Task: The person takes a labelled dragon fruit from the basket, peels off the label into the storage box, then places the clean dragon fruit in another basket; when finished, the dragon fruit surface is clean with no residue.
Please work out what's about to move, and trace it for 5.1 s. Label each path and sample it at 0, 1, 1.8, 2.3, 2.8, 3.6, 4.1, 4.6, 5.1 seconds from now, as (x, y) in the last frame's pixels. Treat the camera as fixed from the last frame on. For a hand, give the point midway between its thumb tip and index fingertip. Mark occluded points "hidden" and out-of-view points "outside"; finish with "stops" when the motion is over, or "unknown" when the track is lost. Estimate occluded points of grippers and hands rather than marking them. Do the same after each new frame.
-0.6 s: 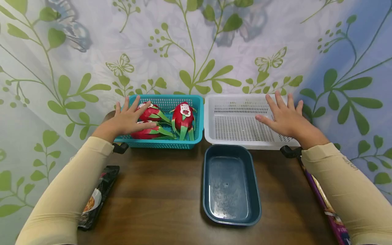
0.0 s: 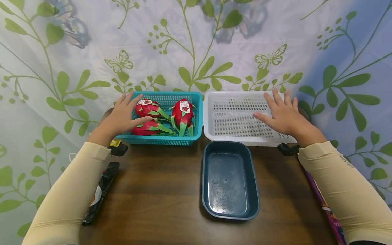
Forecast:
red dragon fruit: (146, 128) (146, 128) (146, 128) (146, 128) (143, 126) (142, 127) (134, 112) (151, 151) (164, 163)
white and red fruit label: hidden (145, 120) (145, 120) (145, 120) (144, 119) (143, 121) (133, 105) (149, 143) (165, 155)
left hand: (147, 106) (142, 135) stops
right hand: (264, 102) (216, 112) (162, 126) (153, 125) (149, 122) (148, 125) (140, 113) (158, 148) (171, 162)

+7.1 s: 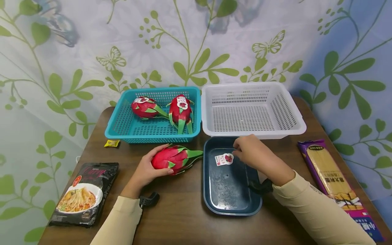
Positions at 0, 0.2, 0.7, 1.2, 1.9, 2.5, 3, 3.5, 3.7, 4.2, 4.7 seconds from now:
red dragon fruit: (172, 159) (171, 158) (164, 157) (174, 126) (230, 99) (226, 97) (230, 99) (227, 103) (228, 102) (231, 103) (229, 108)
left hand: (172, 157) (172, 157) (165, 153) (175, 121) (235, 95) (234, 92) (234, 97) (228, 102) stops
right hand: (236, 152) (241, 146) (274, 135) (272, 131) (272, 131) (269, 132) stops

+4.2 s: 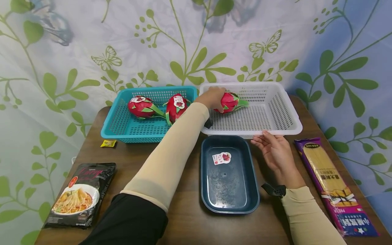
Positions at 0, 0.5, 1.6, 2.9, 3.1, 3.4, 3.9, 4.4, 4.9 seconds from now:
red dragon fruit: (227, 103) (226, 109) (222, 110) stops
red dragon fruit: (177, 108) (177, 108) (177, 108) (174, 108) (171, 108) (165, 108) (152, 155) (160, 167) (164, 164)
white and red fruit label: (179, 102) (179, 102) (179, 102) (173, 99) (173, 98) (165, 96) (150, 140) (156, 159) (158, 158)
left hand: (228, 102) (226, 102) (142, 137) (139, 137) (139, 137) (139, 137) (140, 136) (142, 137) (166, 157)
right hand: (265, 130) (265, 130) (265, 135) (174, 106) (172, 106) (166, 104) (159, 149) (167, 167) (167, 155)

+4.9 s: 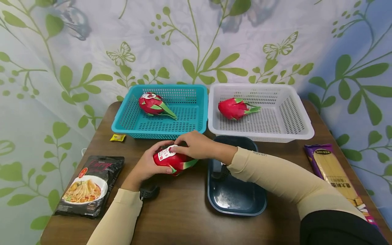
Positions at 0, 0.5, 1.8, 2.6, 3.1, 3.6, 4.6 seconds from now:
red dragon fruit: (173, 159) (171, 158) (174, 158) (160, 157) (209, 121) (237, 119) (236, 118)
white and red fruit label: (167, 153) (173, 159) (228, 180) stops
left hand: (174, 154) (174, 154) (174, 154) (157, 156) (206, 118) (242, 115) (185, 132)
right hand: (175, 151) (185, 154) (253, 145) (269, 132) stops

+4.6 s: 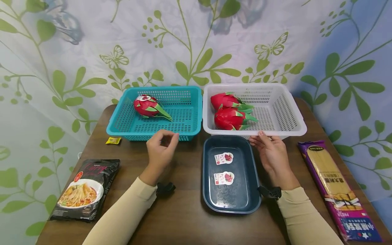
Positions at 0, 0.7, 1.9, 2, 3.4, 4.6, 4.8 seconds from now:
red dragon fruit: (146, 106) (146, 106) (146, 106) (146, 105) (147, 112) (149, 108) (146, 117)
white and red fruit label: (143, 98) (143, 98) (143, 98) (143, 97) hidden (139, 102) (134, 109)
left hand: (179, 134) (144, 132) stops
right hand: (262, 129) (263, 133) (158, 105) (156, 103) (157, 108) (163, 98) (164, 107)

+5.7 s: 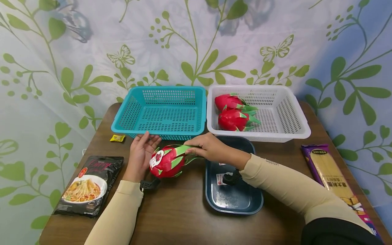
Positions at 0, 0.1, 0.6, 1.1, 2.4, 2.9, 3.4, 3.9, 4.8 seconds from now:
white and red fruit label: (156, 159) (156, 160) (154, 162) (156, 159) (162, 161) (184, 156) (228, 174) (229, 198) (229, 198)
left hand: (149, 132) (149, 133) (154, 137) (163, 158) (169, 160) stops
right hand: (187, 151) (186, 153) (183, 155) (186, 154) (169, 156) (195, 152) (237, 170) (236, 191) (275, 137)

